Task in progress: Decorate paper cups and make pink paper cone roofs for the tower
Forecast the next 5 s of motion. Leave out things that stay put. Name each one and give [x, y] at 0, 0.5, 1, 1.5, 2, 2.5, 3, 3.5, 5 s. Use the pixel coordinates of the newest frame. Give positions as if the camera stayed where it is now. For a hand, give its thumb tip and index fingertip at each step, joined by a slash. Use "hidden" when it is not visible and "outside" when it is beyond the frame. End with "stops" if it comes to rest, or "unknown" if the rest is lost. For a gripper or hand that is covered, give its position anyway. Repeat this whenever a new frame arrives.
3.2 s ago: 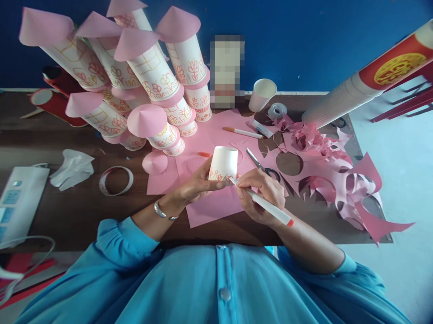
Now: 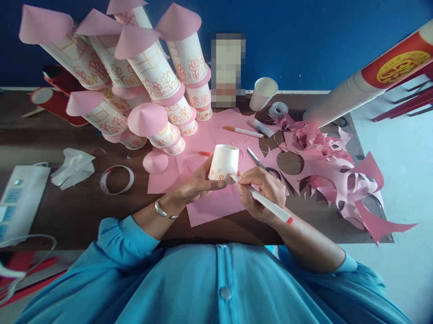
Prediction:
left hand: [229, 186]/[233, 161] [228, 186]/[232, 160] [228, 186]/[231, 160] [228, 186]/[233, 160] [223, 175]/[230, 156] [226, 182]/[229, 164] [228, 183]/[230, 163] [228, 183]/[230, 163] [224, 175]/[230, 158]

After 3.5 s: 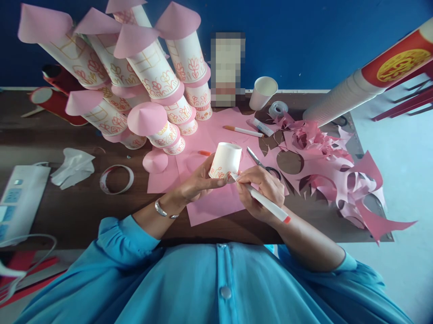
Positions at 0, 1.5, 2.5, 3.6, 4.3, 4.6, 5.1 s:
left hand: [227, 182]/[230, 162] [224, 175]/[230, 158] [228, 180]/[231, 164] [227, 180]/[230, 165] [222, 173]/[228, 157] [226, 179]/[229, 160] [227, 178]/[229, 165]

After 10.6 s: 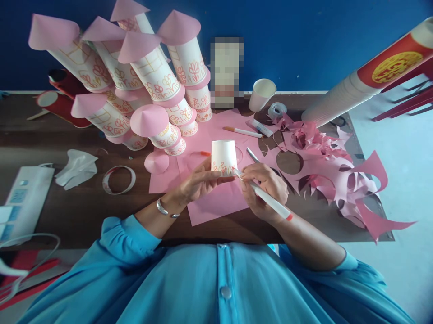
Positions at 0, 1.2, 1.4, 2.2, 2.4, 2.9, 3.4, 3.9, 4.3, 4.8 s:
white marker with red end: [266, 197] [263, 200] [263, 200] [264, 199] [264, 199] [263, 199] [265, 200] [270, 196] [270, 191] [257, 172]
left hand: [224, 173]/[231, 160] [227, 177]/[231, 163] [227, 178]/[231, 163] [227, 178]/[232, 163] [227, 178]/[232, 163] [227, 177]/[230, 166] [221, 172]/[229, 160] [219, 174]/[227, 162] [211, 171]/[226, 151] [205, 168]/[229, 154]
right hand: [241, 179]/[241, 181] [238, 182]/[237, 186] [238, 181]/[237, 186] [240, 179]/[239, 184] [240, 179]/[239, 184] [239, 180]/[238, 186] [239, 182]/[238, 184] [248, 187]/[246, 174] [250, 179]/[249, 168] [223, 188]/[246, 152]

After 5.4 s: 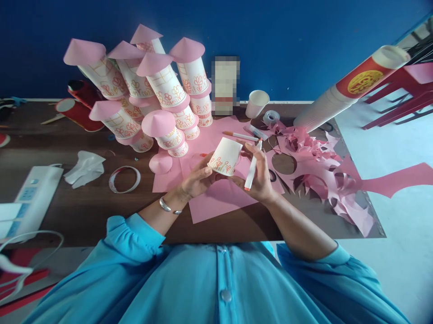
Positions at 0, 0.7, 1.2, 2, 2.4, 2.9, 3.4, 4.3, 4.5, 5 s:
white paper cup with red flower drawings: [225, 157] [224, 154] [230, 158] [215, 155] [216, 157] [215, 157] [215, 155] [218, 158] stops
white marker with red end: [253, 166] [250, 166] [254, 162] [261, 166] [262, 163] [267, 144] [255, 177] [254, 185] [256, 185] [250, 185]
left hand: [211, 169]/[226, 156] [229, 173]/[218, 149] [233, 181]/[223, 150] [226, 176]/[219, 154] [231, 180]/[219, 157] [231, 173]/[218, 153] [229, 168]/[217, 151] [232, 174]/[222, 157] stops
right hand: [225, 181]/[245, 145] [230, 178]/[241, 141] [235, 171]/[243, 142] [252, 158]/[241, 147] [246, 156]/[251, 154] [249, 132]/[252, 135] [237, 168]/[237, 161] [235, 169]/[233, 173] [236, 168]/[233, 172] [233, 168]/[229, 173]

